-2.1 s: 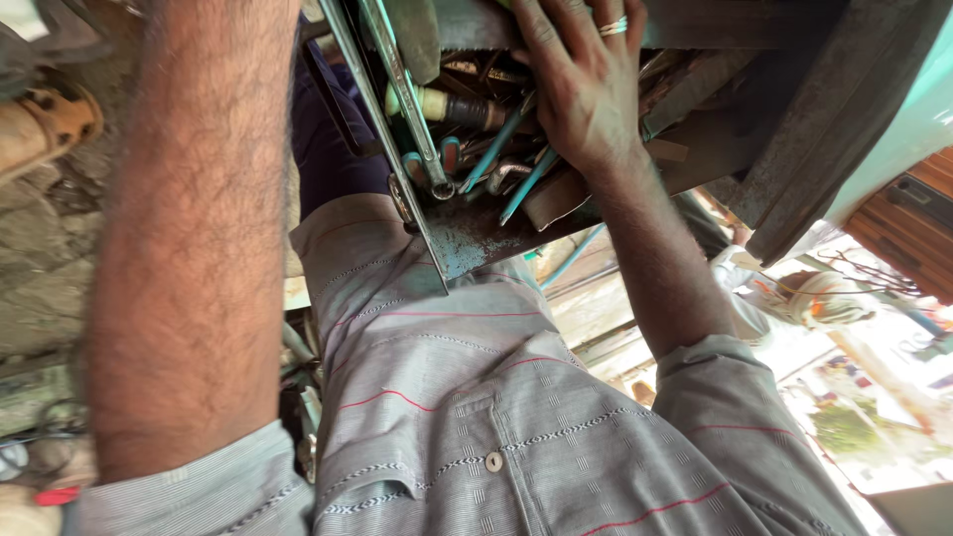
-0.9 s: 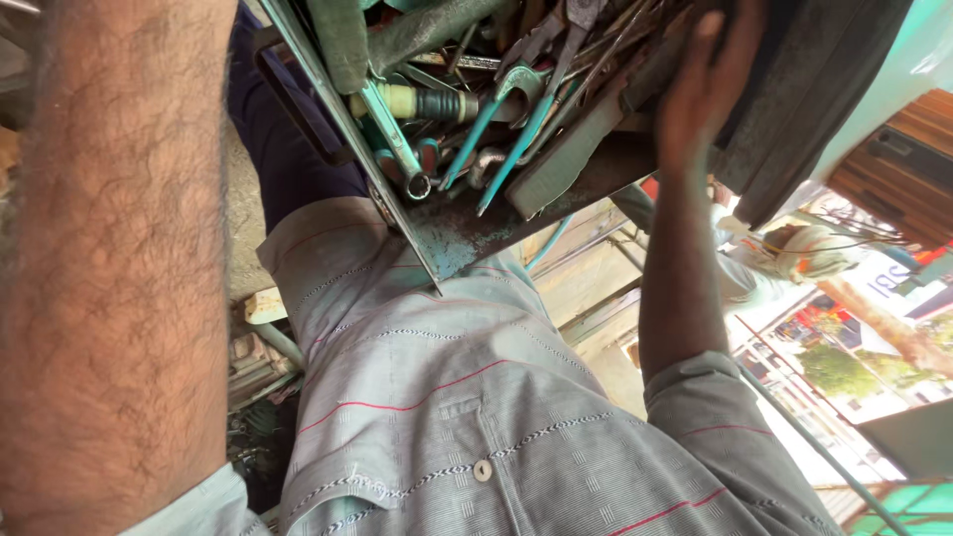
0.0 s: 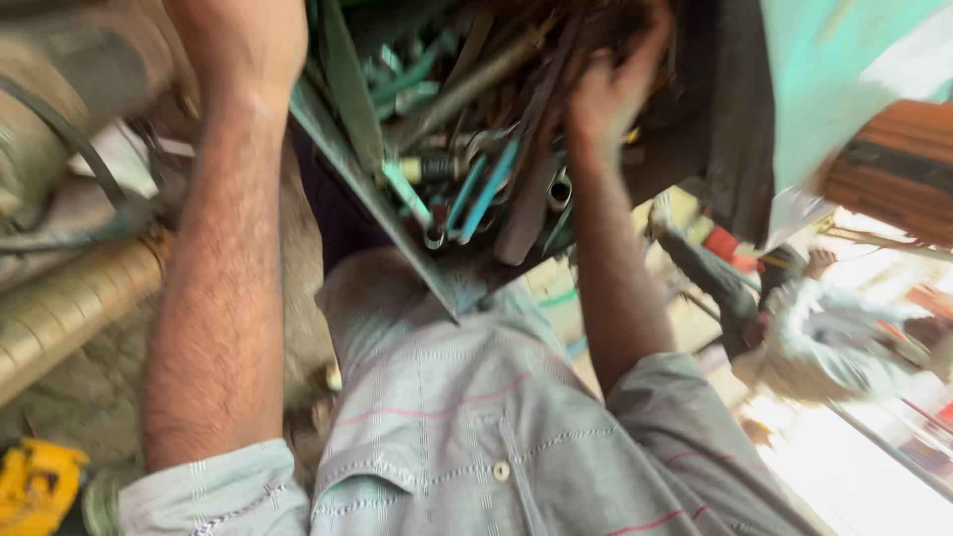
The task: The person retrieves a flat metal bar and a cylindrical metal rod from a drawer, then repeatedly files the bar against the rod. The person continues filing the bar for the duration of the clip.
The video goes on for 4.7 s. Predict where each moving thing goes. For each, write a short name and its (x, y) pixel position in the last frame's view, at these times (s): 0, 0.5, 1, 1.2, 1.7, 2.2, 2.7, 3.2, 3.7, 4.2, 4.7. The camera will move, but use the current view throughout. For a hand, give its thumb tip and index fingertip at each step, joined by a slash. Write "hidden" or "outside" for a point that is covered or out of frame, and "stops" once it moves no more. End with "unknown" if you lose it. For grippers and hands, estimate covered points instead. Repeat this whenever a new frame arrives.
metal tool drawer: (484, 134) (484, 134) (393, 36) (419, 57) (474, 36) outside outside stops
flat metal bar: (558, 82) outside (490, 189) (549, 252) (508, 318) outside outside outside (813, 163) (778, 369) (873, 70)
cylindrical metal rod: hidden hidden hidden outside outside outside outside outside (793, 332) (757, 413) (715, 353)
wide dark blade with teal patch: (545, 149) (465, 59) (465, 59) (465, 59) (465, 59) hidden hidden hidden hidden hidden hidden
right hand: (604, 56)/outside (537, 125)/(599, 14) (500, 290)/(529, 257) (517, 332)/(541, 320) (469, 353)/(488, 349) (581, 119)/(659, 63) outside outside outside (795, 437)/(805, 427) (726, 364)/(730, 363)

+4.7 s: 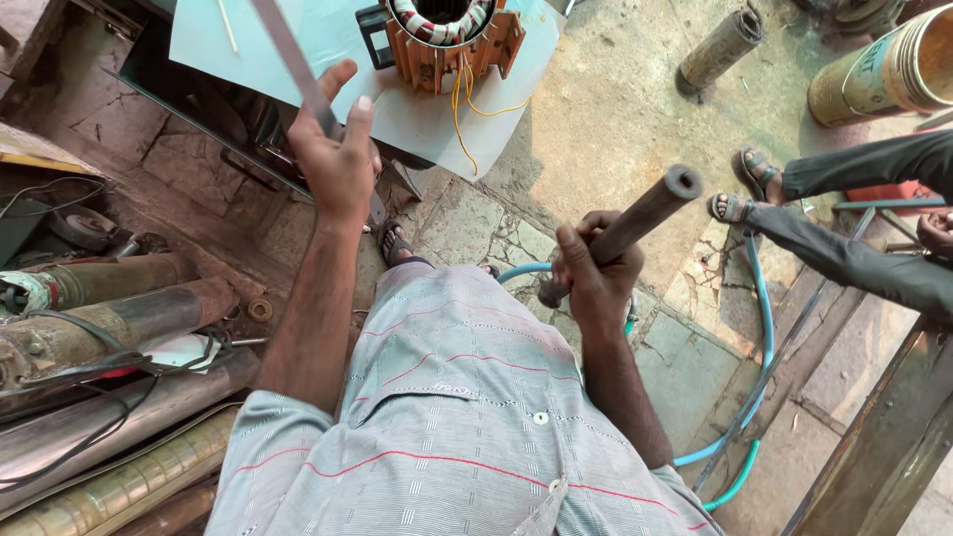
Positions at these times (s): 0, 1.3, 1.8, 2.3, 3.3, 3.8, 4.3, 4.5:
flat metal bar: (310, 89) hidden (369, 201) (460, 197) (481, 163) (473, 168) (463, 149) (460, 150)
cylindrical metal rod: (622, 234) (617, 253) (597, 263) (567, 272) (587, 207) (548, 175) (553, 177) (555, 179)
right hand: (564, 233)/(580, 231) (580, 261)/(607, 231) (583, 273)/(592, 236) (544, 288)/(578, 244) (542, 209)/(572, 171) (528, 176)/(531, 131) (518, 185)/(541, 141) (518, 187)/(543, 145)

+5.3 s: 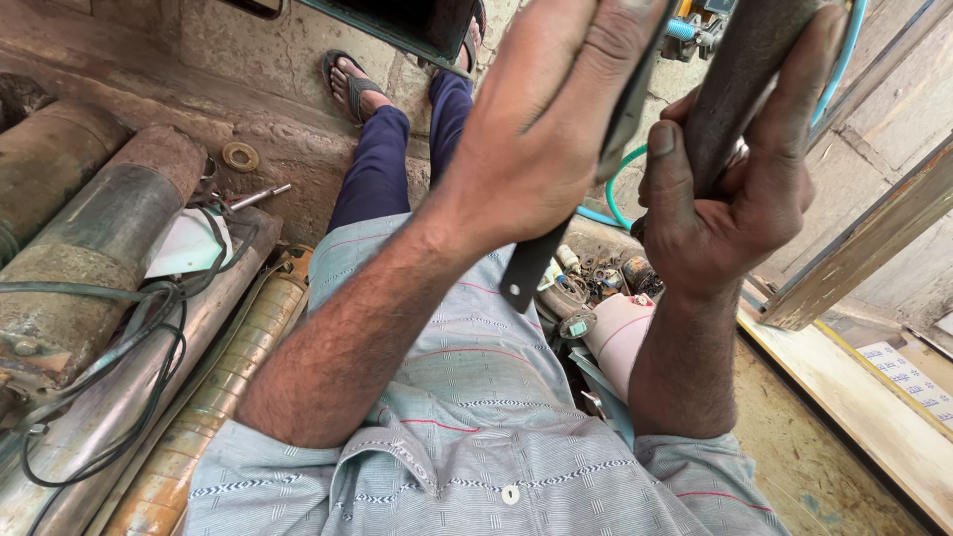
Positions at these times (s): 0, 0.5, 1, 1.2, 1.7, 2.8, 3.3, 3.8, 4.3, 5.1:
flat metal bar: (625, 104) (613, 108) (601, 97) (603, 88) (651, 94) (633, 68) (600, 55) (603, 45) (561, 52) (579, 65)
cylindrical metal rod: (737, 89) (734, 89) (752, 93) (722, 84) (727, 92) (747, 93) (852, 94) (856, 84) (679, 59) (726, 51)
left hand: (613, 39)/(650, 46) (611, 7)/(641, 54) (598, 20)/(622, 60) outside/(625, 41) (649, 27)/(643, 55) outside/(642, 40) outside/(604, 59) outside/(609, 59) outside/(591, 29) outside
right hand: (668, 130)/(811, 75) (671, 119)/(829, 64) (687, 102)/(839, 25) (673, 97)/(809, 10) (663, 118)/(791, 61) (675, 148)/(805, 104) (766, 125)/outside (751, 93)/(952, 26) (669, 99)/(738, 10) (669, 89)/(795, 28)

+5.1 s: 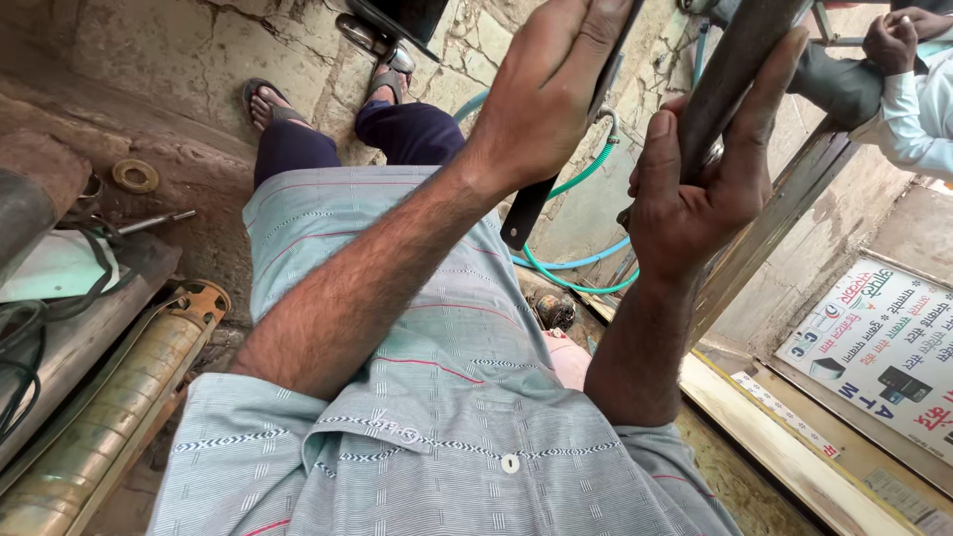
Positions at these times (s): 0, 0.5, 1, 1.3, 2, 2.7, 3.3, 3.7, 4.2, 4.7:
flat metal bar: (603, 82) (603, 63) (579, 91) (587, 71) (604, 70) (639, 64) (636, 59) (621, 49) (645, 33) (655, 37)
cylindrical metal rod: (725, 82) (714, 89) (712, 57) (705, 49) (720, 41) (787, 23) (731, 12) (725, 2) outside outside
left hand: outside/(621, 22) (625, 30)/(610, 38) outside/(621, 47) outside/(624, 47) outside outside/(654, 42) outside/(664, 10) outside/(650, 20) outside outside
right hand: (670, 111)/(786, 66) (672, 106)/(788, 67) (695, 78)/outside (685, 55)/outside (696, 75)/outside (733, 48)/outside (731, 53)/outside (725, 51)/outside (762, 45)/outside (756, 49)/outside

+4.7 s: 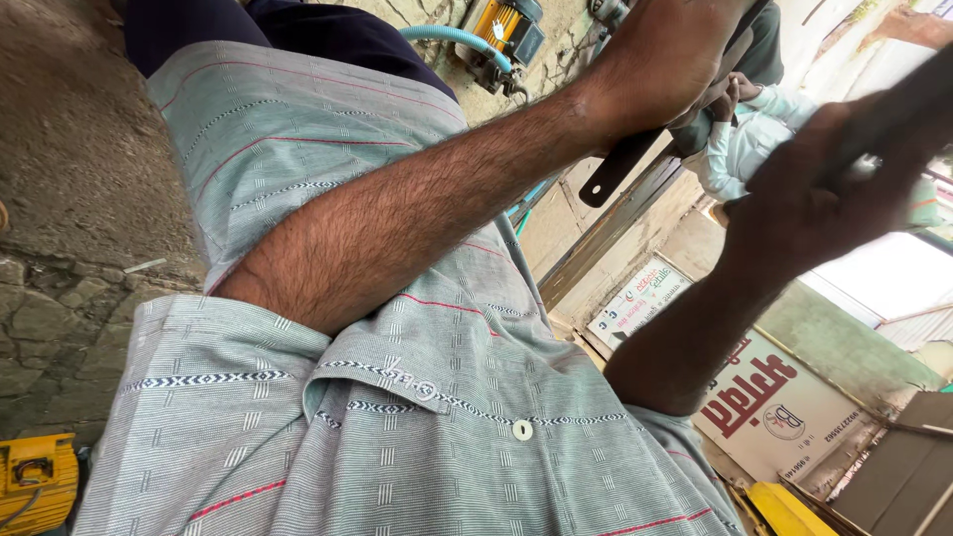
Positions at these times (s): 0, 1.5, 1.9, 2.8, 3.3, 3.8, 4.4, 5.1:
flat metal bar: (692, 89) (702, 75) (717, 66) (694, 56) (691, 67) (691, 72) (711, 84) (684, 100)
cylindrical metal rod: (886, 116) (792, 58) (855, 61) (786, 46) (789, 50) (788, 59) (881, 88) (808, 109)
left hand: (752, 47)/(756, 33) (730, 28)/(755, 5) outside/(745, 31) outside/(746, 31) (730, 9)/(751, 42) (724, 19)/(744, 53) (741, 25)/(721, 69) (741, 36)/(721, 81)
right hand: (804, 138)/(885, 74) (764, 136)/(859, 41) (772, 146)/(896, 82) (730, 133)/(829, 68) (735, 121)/(843, 64) (752, 132)/(867, 71) (785, 134)/(914, 124) (762, 141)/(873, 113)

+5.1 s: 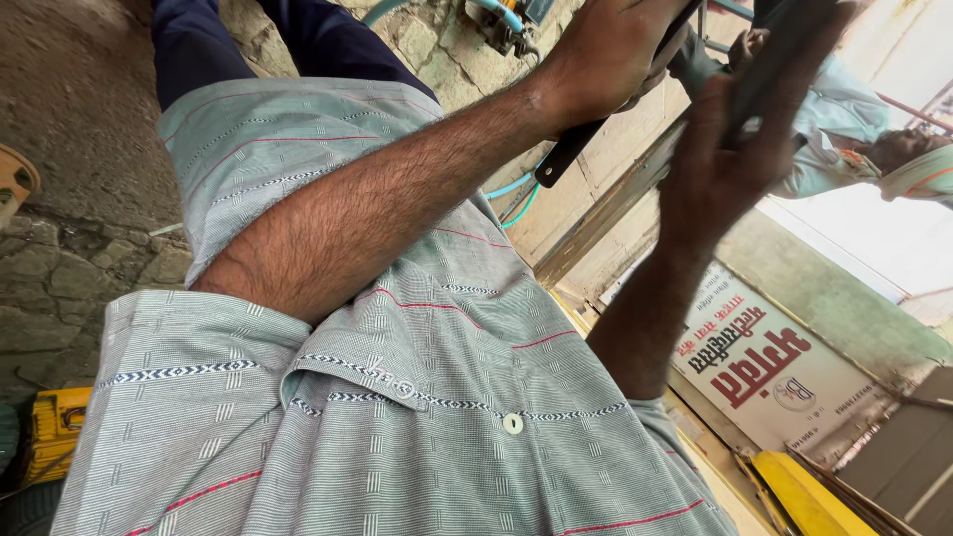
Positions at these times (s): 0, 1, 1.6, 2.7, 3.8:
flat metal bar: (648, 67) (712, 66) (803, 113) (713, 86) (650, 81)
cylindrical metal rod: (774, 67) (763, 137) (798, 159) (784, 162) (768, 154)
left hand: outside/(686, 43) (803, 5)/(758, 22) (889, 59)/(828, 87) (777, 39)/(732, 85) (714, 8)/(686, 67)
right hand: (730, 104)/(841, 66) (679, 181)/(768, 169) (739, 174)/(827, 181) (788, 132)/(809, 138) (785, 121)/(775, 131)

